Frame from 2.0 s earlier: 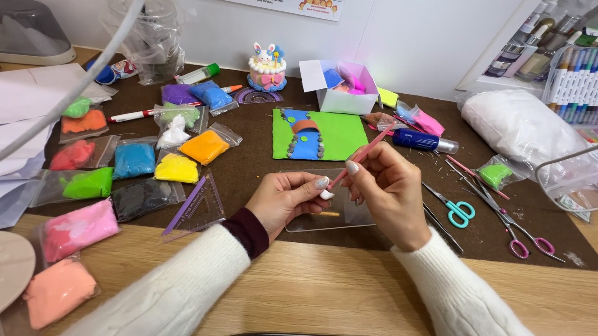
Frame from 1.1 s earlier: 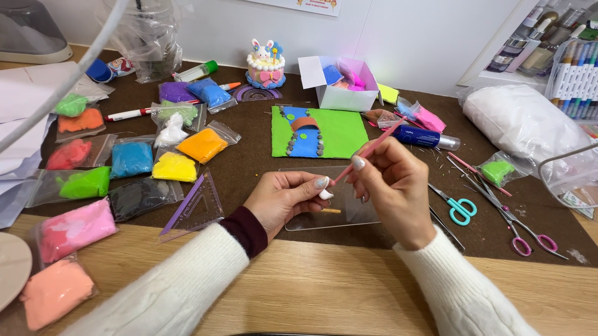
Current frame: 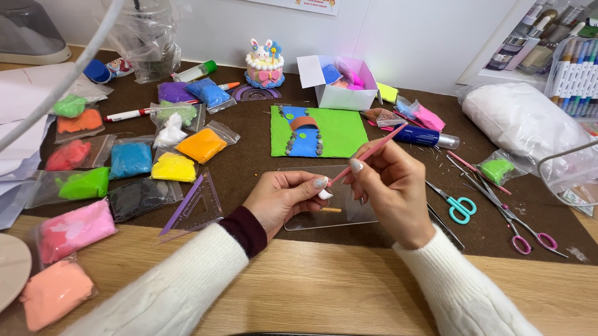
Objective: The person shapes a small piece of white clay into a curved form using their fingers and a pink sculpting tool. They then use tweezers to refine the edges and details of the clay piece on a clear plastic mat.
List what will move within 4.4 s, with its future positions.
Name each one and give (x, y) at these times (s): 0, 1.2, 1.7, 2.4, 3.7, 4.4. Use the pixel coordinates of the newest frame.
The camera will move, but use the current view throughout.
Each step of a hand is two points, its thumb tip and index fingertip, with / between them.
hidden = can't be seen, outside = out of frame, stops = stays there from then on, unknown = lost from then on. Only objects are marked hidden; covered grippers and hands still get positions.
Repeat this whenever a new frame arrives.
small white clay swan figure: (324, 194) (315, 166) (325, 168) stops
pink sculpting tool: (367, 154) (348, 154) (349, 162) stops
left hand: (324, 183)/(328, 182) (317, 173)/(312, 158) (319, 163)/(316, 161) (327, 170)/(324, 161) (322, 164)/(335, 182) (321, 164)/(333, 179)
right hand: (354, 161)/(353, 161) (343, 171)/(332, 164) (323, 174)/(322, 165) (328, 177)/(327, 171) (329, 178)/(328, 171) (334, 172)/(328, 167)

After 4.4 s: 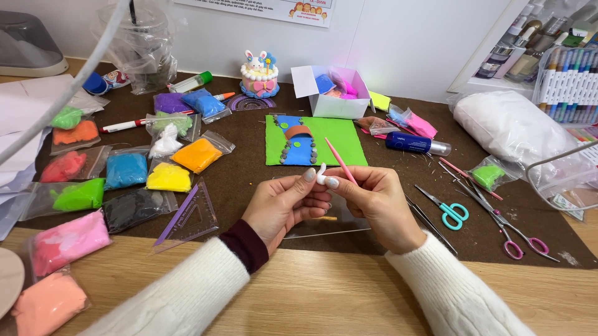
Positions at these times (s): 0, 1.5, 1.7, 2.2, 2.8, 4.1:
small white clay swan figure: (321, 176) (319, 175) (318, 175) (322, 180) (324, 182) (329, 190)
left hand: (315, 172)/(328, 187) (318, 175)/(314, 168) (317, 174)/(314, 167) (323, 179)/(319, 171) (323, 180)/(319, 173) (327, 190)/(315, 181)
right hand: (327, 180)/(322, 175) (324, 177)/(318, 163) (327, 177)/(319, 163) (328, 176)/(320, 166) (332, 178)/(319, 167) (338, 173)/(333, 183)

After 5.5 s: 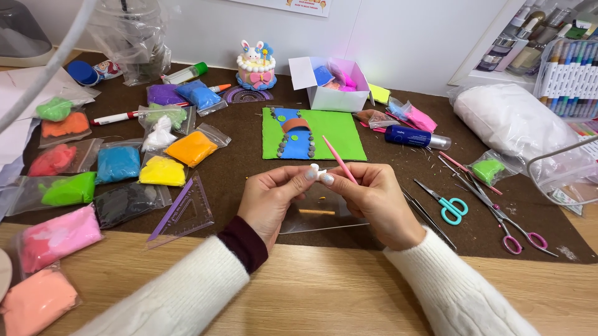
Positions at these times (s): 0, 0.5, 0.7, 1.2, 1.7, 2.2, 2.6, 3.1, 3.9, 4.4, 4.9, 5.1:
small white clay swan figure: (318, 172) (319, 173) (318, 172) (315, 172) (314, 175) (309, 173) (293, 188) stops
pink sculpting tool: (344, 166) (342, 167) (345, 166) (349, 163) (346, 166) (358, 149) (393, 155) (410, 173) (409, 172) (405, 171) (408, 188) (409, 199)
left hand: (318, 171)/(315, 170) (317, 171)/(315, 169) (310, 162)/(316, 166) (315, 171)/(314, 167) (318, 181)/(315, 173) (307, 172)/(306, 166) (290, 184)/(292, 183) (267, 167)/(269, 168) (290, 211)/(293, 185) (292, 208)/(294, 184) (225, 163)/(230, 150) (210, 154)/(219, 144)
right hand: (321, 178)/(318, 181) (321, 178)/(319, 179) (323, 177)/(320, 178) (331, 173)/(326, 175) (324, 175)/(323, 171) (350, 152)/(347, 150) (387, 156)/(389, 163) (400, 175)/(409, 188) (391, 176)/(400, 189) (389, 175)/(398, 188) (368, 172)/(365, 163) (328, 205)/(326, 194)

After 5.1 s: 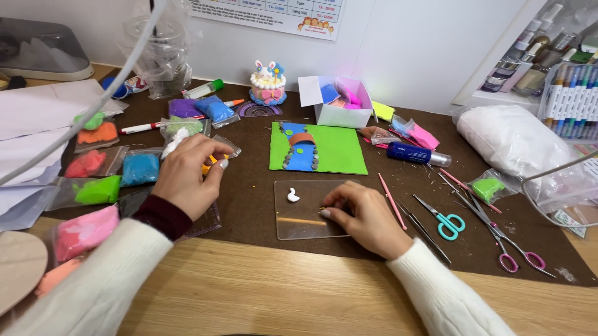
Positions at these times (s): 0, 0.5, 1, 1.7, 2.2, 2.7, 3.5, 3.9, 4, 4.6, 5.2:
bag of orange clay: (211, 159) (211, 159) (211, 159) (211, 159) (211, 159) (218, 149) (310, 169) (300, 169) (294, 177) (286, 188) (235, 170)
left hand: (223, 164)/(231, 154) (253, 183)/(249, 186) (294, 168)/(298, 173) (290, 165)/(295, 178) (287, 151)/(288, 176) (232, 159)/(214, 145) (314, 182)/(323, 149) (324, 191)/(320, 139) (319, 168)/(313, 156) (311, 162)/(308, 171) (243, 148)/(242, 155)
right hand: (328, 214)/(327, 205) (318, 193)/(317, 194) (296, 171)/(296, 175) (292, 183)/(289, 172) (305, 176)/(303, 176) (319, 166)/(320, 164) (320, 168)/(311, 169) (318, 168)/(316, 165) (319, 172)/(323, 165) (314, 173)/(316, 180) (314, 169)/(310, 190)

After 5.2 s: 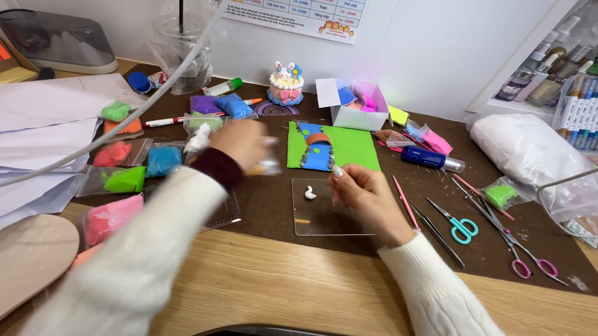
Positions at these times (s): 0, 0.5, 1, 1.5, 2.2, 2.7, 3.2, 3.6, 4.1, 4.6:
bag of orange clay: (257, 166) (194, 152) stops
bag of white clay: (197, 139) (208, 95) (317, 158) (319, 160) (333, 152) (331, 163) (334, 162) (339, 154) (318, 158) (314, 161)
left hand: (262, 146)/(259, 153) (214, 113)/(199, 87) (304, 169)/(319, 141) (306, 168)/(318, 141) (325, 153)/(326, 165) (326, 165)/(331, 169) (325, 164)/(331, 169) (323, 153)/(323, 162) (320, 168)/(326, 142) (314, 169)/(321, 146)
right hand: (333, 169)/(327, 189) (345, 164)/(342, 160) (319, 158)/(314, 147) (325, 165)/(322, 162) (319, 174)/(328, 165) (327, 170)/(330, 157) (340, 165)/(344, 174) (353, 159)/(354, 168) (337, 169)/(333, 164) (337, 166)/(337, 165)

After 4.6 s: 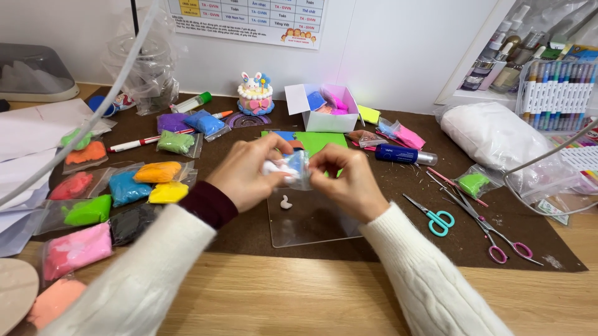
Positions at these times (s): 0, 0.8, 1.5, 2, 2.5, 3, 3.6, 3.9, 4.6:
bag of white clay: (284, 170) (239, 176) (206, 181) stops
left hand: (286, 177)/(291, 153) (234, 196)/(229, 174) (329, 264)/(318, 251) (323, 256)/(315, 248) (316, 261)/(321, 241) (309, 257)/(313, 238) (305, 250)/(310, 237) stops
right hand: (309, 172)/(309, 170) (331, 208)/(328, 204) (332, 238)/(318, 216) (337, 229)/(325, 212) (345, 226)/(340, 210) (333, 219)/(328, 202) (339, 226)/(337, 203) (336, 230)/(336, 205) (333, 212)/(326, 209)

